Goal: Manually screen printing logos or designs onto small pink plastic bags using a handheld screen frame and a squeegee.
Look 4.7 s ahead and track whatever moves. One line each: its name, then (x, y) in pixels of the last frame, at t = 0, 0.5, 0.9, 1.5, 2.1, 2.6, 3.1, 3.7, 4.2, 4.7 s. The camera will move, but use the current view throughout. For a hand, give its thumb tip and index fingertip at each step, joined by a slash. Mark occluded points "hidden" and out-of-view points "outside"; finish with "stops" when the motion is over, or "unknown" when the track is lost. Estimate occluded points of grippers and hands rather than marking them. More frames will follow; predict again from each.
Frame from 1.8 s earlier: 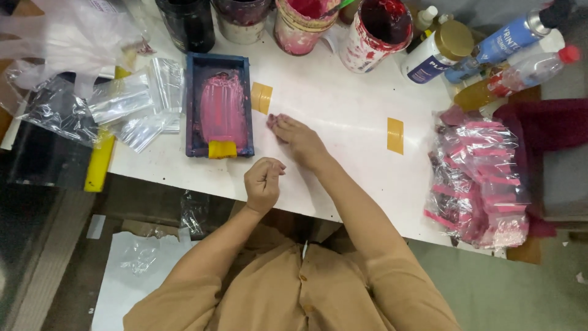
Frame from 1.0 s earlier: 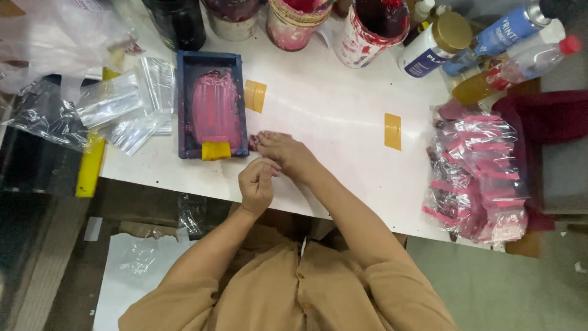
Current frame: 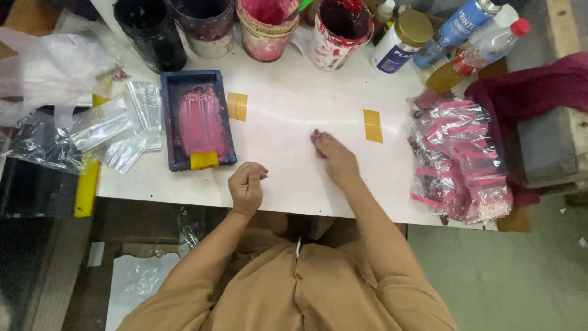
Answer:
small pink-stained rag: (317, 138) (296, 147) (304, 108) (314, 92) (278, 127) (264, 81) (240, 130) (241, 133) (351, 147) (304, 188)
left hand: (254, 164)/(265, 179) (257, 164)/(268, 180) (258, 164)/(269, 179) (264, 165)/(272, 179) (260, 164)/(270, 178) (266, 164)/(273, 178) (264, 164)/(271, 181) (261, 165)/(269, 182) (253, 164)/(265, 180) (267, 142)/(282, 158)
right hand: (324, 151)/(314, 137) (305, 161)/(296, 148) (313, 120)/(301, 108) (316, 104)/(307, 92) (279, 144)/(275, 129) (262, 93)/(257, 83) (249, 145)/(235, 134) (249, 148)/(238, 136) (349, 161)/(351, 148) (298, 214)/(304, 191)

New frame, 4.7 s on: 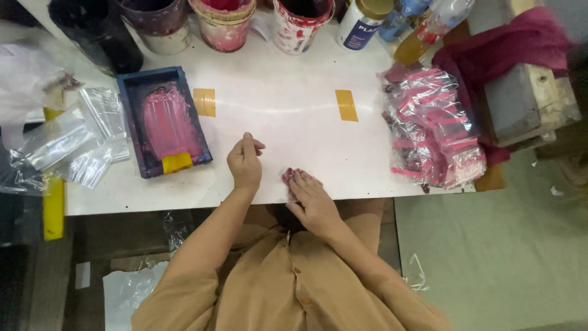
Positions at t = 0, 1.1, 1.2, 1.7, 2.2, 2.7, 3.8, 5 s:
small pink-stained rag: (289, 177) (376, 129) (376, 118) (367, 127) (365, 97) (368, 129) (347, 76) (218, 100)
left hand: (245, 135)/(263, 149) (256, 133)/(270, 146) (257, 133)/(271, 147) (259, 134)/(272, 148) (262, 135)/(273, 149) (262, 135)/(274, 149) (259, 136)/(272, 149) (231, 145)/(251, 156)
right hand: (287, 203)/(289, 179) (361, 145)/(374, 131) (359, 132)/(374, 120) (350, 144)/(366, 128) (338, 112)/(364, 97) (342, 151)/(367, 129) (331, 88)/(346, 76) (221, 121)/(215, 101)

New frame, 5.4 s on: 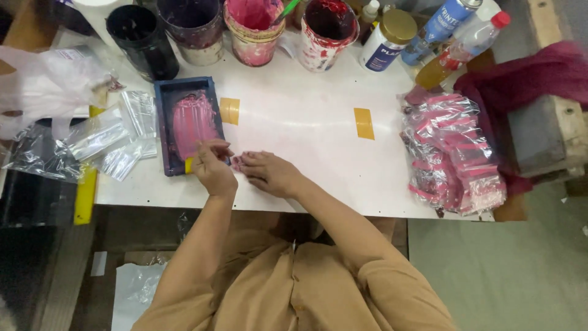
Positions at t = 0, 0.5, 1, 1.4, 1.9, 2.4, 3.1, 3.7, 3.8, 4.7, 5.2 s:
small pink-stained rag: (238, 163) (387, 150) (281, 135) (287, 152) (334, 110) (321, 87) (364, 140) (370, 167) (370, 167) (369, 122) (386, 78)
left hand: (198, 141)/(228, 148) (249, 130)/(269, 142) (253, 134)/(266, 139) (251, 134)/(266, 136) (254, 135)/(269, 138) (257, 136)/(270, 139) (261, 134)/(272, 138) (262, 134)/(272, 140) (261, 134)/(272, 140) (266, 134)/(274, 141) (270, 135)/(278, 142)
right hand: (248, 181)/(239, 170) (378, 162)/(384, 151) (280, 151)/(278, 135) (296, 163)/(285, 154) (341, 124)/(331, 110) (327, 101)/(316, 85) (370, 156)/(362, 139) (404, 154)/(403, 148) (403, 154)/(402, 148) (356, 138)/(369, 126) (374, 80)/(384, 79)

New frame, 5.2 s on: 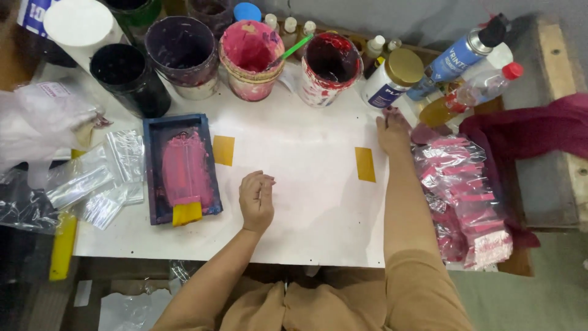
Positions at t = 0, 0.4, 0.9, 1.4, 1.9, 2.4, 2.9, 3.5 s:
small pink-stained rag: (390, 114) (400, 121) (395, 123) stops
clear plastic bag: (79, 178) (79, 178) (79, 178) (79, 178) (79, 178) (73, 174) (64, 179) (14, 195)
left hand: (266, 180)/(273, 186) (267, 180)/(273, 186) (267, 189)/(266, 188) (114, 159)/(97, 152) (102, 164)/(97, 161) (105, 165)/(101, 164) (92, 152)/(82, 158) (18, 157)/(25, 157)
right hand: (377, 115)/(387, 112) (365, 128)/(385, 110) (305, 195)/(316, 176) (311, 189)/(319, 176) stops

